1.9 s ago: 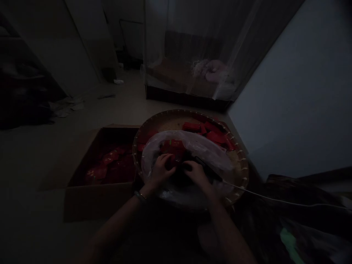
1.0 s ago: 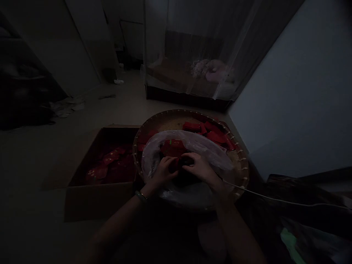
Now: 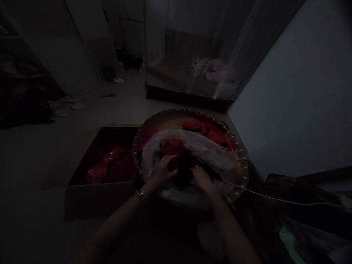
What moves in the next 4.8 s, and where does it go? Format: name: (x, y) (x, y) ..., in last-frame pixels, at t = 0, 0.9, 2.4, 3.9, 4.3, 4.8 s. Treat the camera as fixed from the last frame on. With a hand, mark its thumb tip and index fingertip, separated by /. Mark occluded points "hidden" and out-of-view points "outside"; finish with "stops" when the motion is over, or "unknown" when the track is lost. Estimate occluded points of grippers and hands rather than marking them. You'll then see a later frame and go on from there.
red foil pouch: (174, 163) (175, 165) (182, 171) (181, 170) (181, 168) (178, 164)
left hand: (176, 169)/(177, 156) (177, 171)/(179, 158) (181, 182)/(181, 174) (180, 163)/(180, 170) (183, 172)/(181, 173) (181, 168)/(179, 165)
right hand: (193, 180)/(191, 174) (187, 161)/(184, 157) (187, 161)/(187, 165) (184, 167)/(187, 172) (183, 169)/(183, 171) (193, 165)/(189, 164)

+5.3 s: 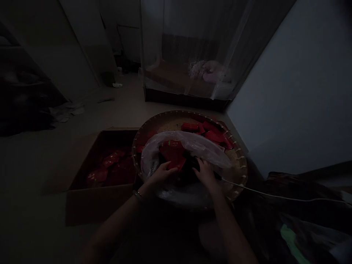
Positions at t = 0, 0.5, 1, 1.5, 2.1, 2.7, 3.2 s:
red foil pouch: (177, 164) (176, 164) (184, 170) (186, 170) (185, 170) (186, 170) (181, 164)
left hand: (180, 169)/(179, 166) (179, 167)/(178, 165) (190, 175)/(189, 173) (188, 180)/(188, 178) (188, 180)/(188, 178) (188, 181)/(187, 179) (184, 174)/(182, 174)

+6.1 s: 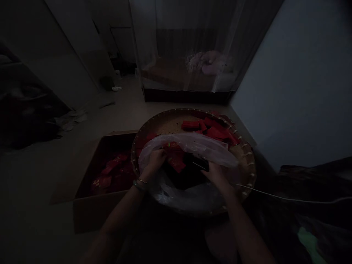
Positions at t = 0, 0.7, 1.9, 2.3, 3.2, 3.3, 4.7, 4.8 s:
red foil pouch: (175, 159) (176, 163) (177, 163) (177, 163) (177, 164) (177, 165) (178, 166) (179, 167)
left hand: (166, 155)/(167, 154) (167, 159)/(171, 149) (176, 170)/(176, 167) (176, 170)/(175, 167) (177, 171)/(176, 169) (177, 171)/(176, 168) (178, 172)/(177, 174) (178, 174)/(178, 175)
right hand: (204, 168)/(205, 156) (183, 179)/(179, 176) (186, 161)/(186, 152) (187, 161)/(186, 154) (185, 164)/(187, 151) (186, 164)/(187, 151) (188, 167)/(184, 160) (188, 165)/(187, 163)

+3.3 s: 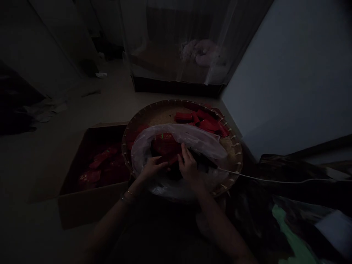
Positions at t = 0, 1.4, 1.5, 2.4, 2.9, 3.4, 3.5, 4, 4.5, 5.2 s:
left hand: (170, 162)/(169, 160) (171, 164)/(171, 166) (171, 165)/(171, 167) (168, 166)/(170, 156) (166, 158)/(165, 144) (169, 162)/(174, 152) (168, 161)/(171, 151) stops
right hand: (179, 155)/(181, 143) (182, 158)/(178, 152) (182, 156)/(181, 155) (177, 162)/(174, 161) (181, 155)/(175, 156) (187, 151)/(178, 154) (187, 155)/(182, 153) (179, 173)/(173, 164) (175, 175)/(168, 166) (188, 157)/(185, 154)

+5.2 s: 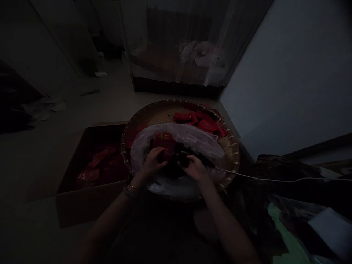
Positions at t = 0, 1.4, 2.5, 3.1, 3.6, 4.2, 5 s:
red foil pouch: (167, 155) (170, 157) (170, 156) (173, 161) stops
left hand: (167, 160)/(167, 149) (172, 163)/(173, 153) (170, 162)/(171, 151) (169, 172)/(170, 165) (174, 172)/(175, 164) (175, 172)/(174, 168) (175, 173)/(176, 169)
right hand: (187, 156)/(183, 153) (188, 147)/(183, 144) (180, 158)/(182, 151) (195, 147)/(192, 149) (177, 154)/(180, 160) (182, 161)/(178, 165) (177, 166)/(176, 167)

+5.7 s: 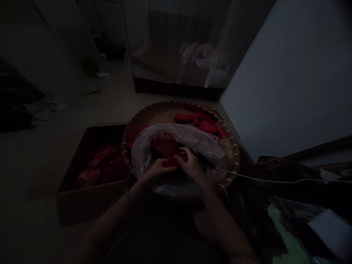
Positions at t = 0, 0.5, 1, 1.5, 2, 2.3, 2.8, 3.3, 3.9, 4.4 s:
red foil pouch: (174, 161) (174, 158) (172, 156) (173, 157) (176, 162) (182, 167) (180, 166) (181, 164) (180, 164) (172, 155)
black corded handheld heat sealer: (202, 159) (202, 159) (198, 157) (197, 173) (200, 161) (200, 161) (199, 161) (201, 158) (198, 161) (195, 164)
left hand: (177, 169)/(175, 168) (174, 170)/(172, 167) (173, 165)/(172, 162) (173, 165)/(172, 163) (179, 172)/(179, 167) (182, 178)/(184, 174) (181, 176)/(182, 173) (180, 173)/(180, 172) (180, 173)/(179, 172) (170, 166)/(169, 165)
right hand: (176, 155)/(178, 153) (189, 151)/(187, 151) (193, 156)/(191, 149) (190, 178)/(186, 170) (192, 166)/(191, 156) (191, 161)/(190, 155) (191, 161)/(191, 155) (195, 158)/(195, 152) (192, 159)/(192, 155) (189, 162)/(189, 156)

